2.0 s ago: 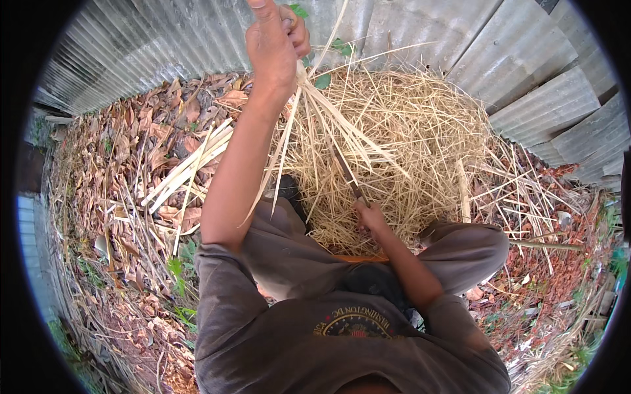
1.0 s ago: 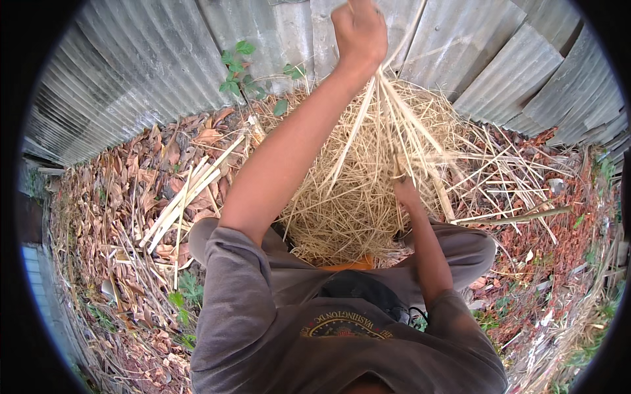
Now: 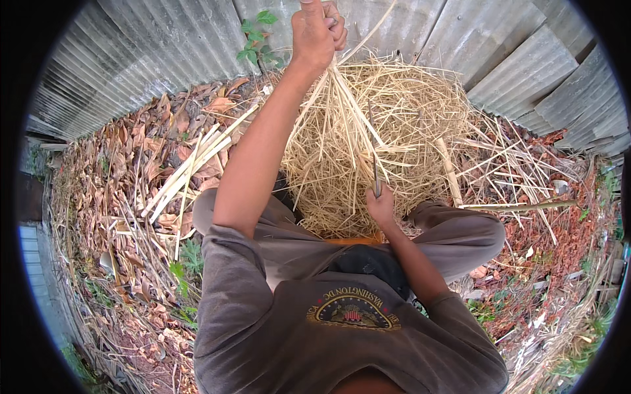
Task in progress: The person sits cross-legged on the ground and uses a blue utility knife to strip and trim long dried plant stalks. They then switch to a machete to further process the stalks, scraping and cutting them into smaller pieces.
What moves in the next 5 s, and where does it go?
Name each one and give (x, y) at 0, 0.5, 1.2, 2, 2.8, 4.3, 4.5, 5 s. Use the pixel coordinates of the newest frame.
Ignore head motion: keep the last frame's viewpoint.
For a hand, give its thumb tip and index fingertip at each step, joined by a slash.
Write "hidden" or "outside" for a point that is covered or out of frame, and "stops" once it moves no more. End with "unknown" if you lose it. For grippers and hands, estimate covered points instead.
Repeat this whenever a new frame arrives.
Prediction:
machete with wooden handle: (375, 165) (390, 130) (381, 141) (383, 154) (411, 92) (375, 150) (392, 102) (378, 128)
bamboo stalk with frayed strips: (333, 73) (343, 72) (373, 16) (354, 42) (326, 40) (328, 43) (322, 45) (312, 38)
left hand: outside/(324, 26) outside/(323, 20) outside outside/(330, 3) outside outside outside outside
right hand: (370, 190)/(373, 194) (381, 185)/(385, 190) (380, 161)/(386, 170) (375, 155)/(376, 163) (393, 145)/(397, 157) (370, 168)/(377, 173) (370, 159)/(375, 167) (374, 165)/(378, 170)

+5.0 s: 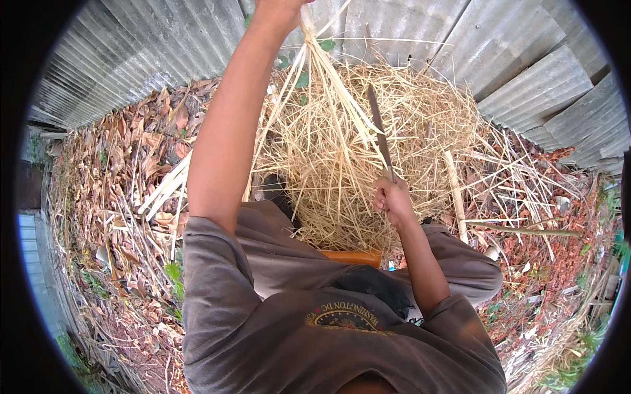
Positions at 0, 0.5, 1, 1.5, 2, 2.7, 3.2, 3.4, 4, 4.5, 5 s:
machete with wooden handle: (382, 141) (353, 173) (341, 160) (354, 148) (351, 136) (365, 134) (346, 167) (361, 127) (361, 166) (378, 236) (348, 167)
bamboo stalk with frayed strips: (313, 45) (273, 48) (261, 72) (256, 79) (261, 77) (257, 78) (258, 75) (256, 80) (250, 66) (214, 92) (239, 88)
left hand: outside outside outside/(219, 12) (192, 21)/(214, 28) (206, 8)/(224, 25) (200, 5)/(221, 25) outside/(223, 24) (202, 5)/(221, 28) (162, 3)/(187, 15) (99, 42)/(143, 36) (136, 37)/(176, 29)
right hand: (375, 181)/(380, 187) (348, 206)/(350, 211) (340, 188)/(343, 192) (348, 181)/(353, 189) (355, 171)/(363, 176) (366, 169)/(372, 176) (352, 189)/(357, 193) (358, 179)/(365, 187) (365, 199)/(372, 203) (378, 247)/(385, 249) (350, 204)/(355, 210)

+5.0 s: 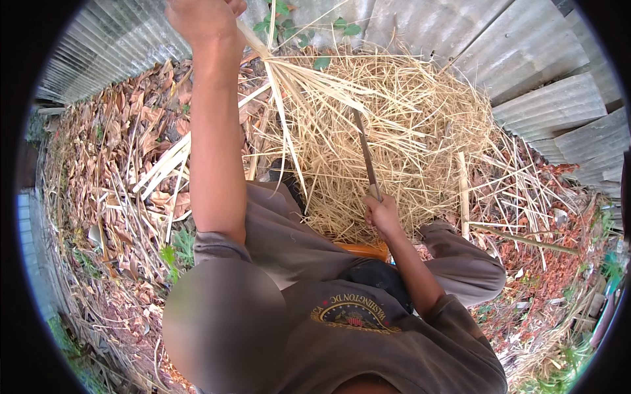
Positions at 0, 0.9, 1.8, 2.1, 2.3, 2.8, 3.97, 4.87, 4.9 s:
machete with wooden handle: (367, 159) (355, 180) (368, 152) (386, 158) (390, 140) (353, 158) (354, 161) (405, 119) (374, 137)
bamboo stalk with frayed strips: (270, 61) (258, 71) (231, 60) (292, 59) (280, 63) (271, 66) (265, 64) (258, 77) (261, 76)
left hand: outside (142, 41)/(187, 40) unknown
right hand: (365, 197)/(370, 204) (348, 189)/(353, 195) (374, 192)/(380, 195) (383, 199)/(387, 204) (384, 187)/(387, 194) (353, 178)/(357, 182) (356, 188)/(363, 193) (363, 181)/(364, 185) (359, 189)/(360, 192)

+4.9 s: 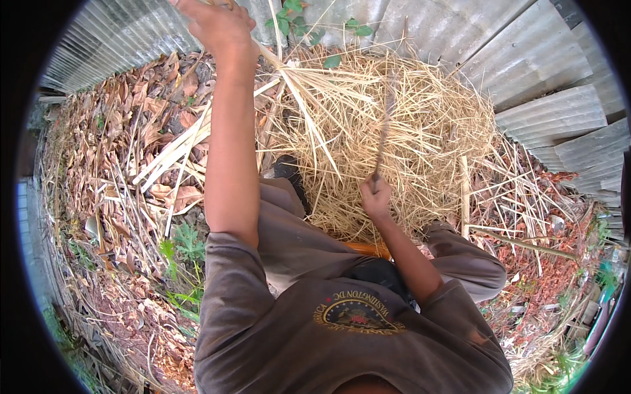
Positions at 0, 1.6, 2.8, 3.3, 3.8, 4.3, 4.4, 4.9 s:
machete with wooden handle: (383, 138) (431, 186) (464, 156) (517, 177) (617, 231) (600, 92) hidden (498, 138)
bamboo stalk with frayed strips: (283, 70) (206, 124) (270, 170) (318, 208) (443, 153) (511, 166) (512, 137) (399, 83)
left hand: (174, 3)/(223, 17) (37, 214)/(53, 193) (89, 251)/(104, 259) (115, 247)/(128, 251) (136, 177)/(161, 157) (507, 157)/(503, 93) (517, 142)/(510, 100) (419, 70)/(410, 65)
right hand: (365, 189)/(366, 192) (409, 239)/(412, 245) (434, 201)/(428, 209) (459, 203)/(457, 202) (593, 201)/(591, 192) (571, 104)/(559, 88) (571, 102)/(557, 80) (444, 187)/(440, 199)

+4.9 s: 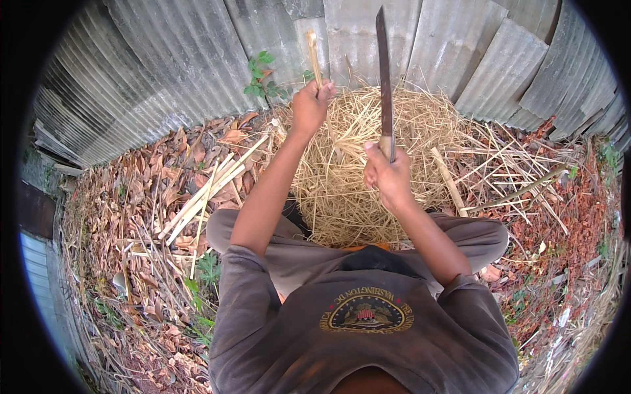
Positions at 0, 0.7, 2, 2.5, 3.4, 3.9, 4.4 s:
machete with wooden handle: (386, 94) (356, 161) (343, 126) (350, 151) (347, 149) (350, 166) (388, 85)
bamboo stalk with frayed strips: (322, 98) (332, 110) (324, 86) (325, 84) (321, 89) (328, 96) (316, 95)
left hand: (329, 84)/(327, 84) (325, 78)/(334, 92) (324, 69)/(327, 80) (314, 38)/(323, 51) (317, 39)/(320, 56) (312, 47)/(317, 66) (306, 61)/(315, 78)
right hand: (364, 144)/(370, 156) (351, 192)/(356, 200) (344, 155)/(347, 157) (351, 173)/(356, 174) (348, 176)/(353, 176) (346, 189)/(351, 191) (353, 140)/(354, 141)

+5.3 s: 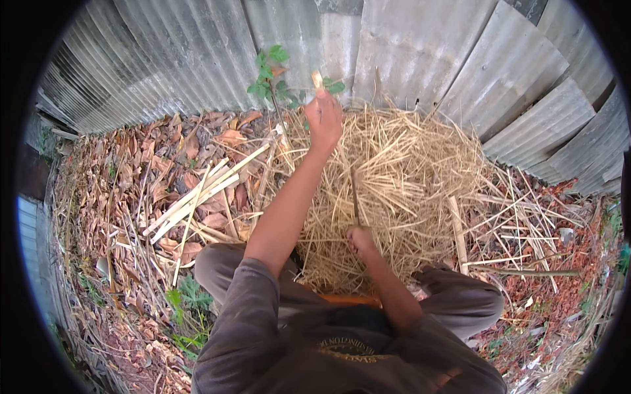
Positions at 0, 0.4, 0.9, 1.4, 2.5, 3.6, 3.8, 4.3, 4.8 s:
machete with wooden handle: (355, 200) (438, 134) (368, 187) (385, 201) (352, 224) (355, 231) (350, 204) (347, 217) (345, 215)
bamboo stalk with frayed strips: (332, 140) (331, 142) (337, 165) (341, 244) (318, 150) (328, 138) (323, 135) (318, 146) (308, 150)
left hand: (326, 99)/(335, 121) (324, 86)/(335, 108) (335, 117)/(340, 143) (322, 303)/(333, 277) (302, 114)/(317, 133) (315, 76)/(330, 103) (316, 78)/(331, 104) (297, 72)/(314, 103) (283, 78)/(306, 102)
right hand: (350, 240)/(351, 239) (366, 198)/(371, 202) (373, 225)/(380, 228) (379, 240)/(386, 243) (351, 248)/(355, 252) (353, 234)/(355, 241) (352, 234)/(357, 240) (344, 243)/(347, 250) (345, 247)/(350, 256)

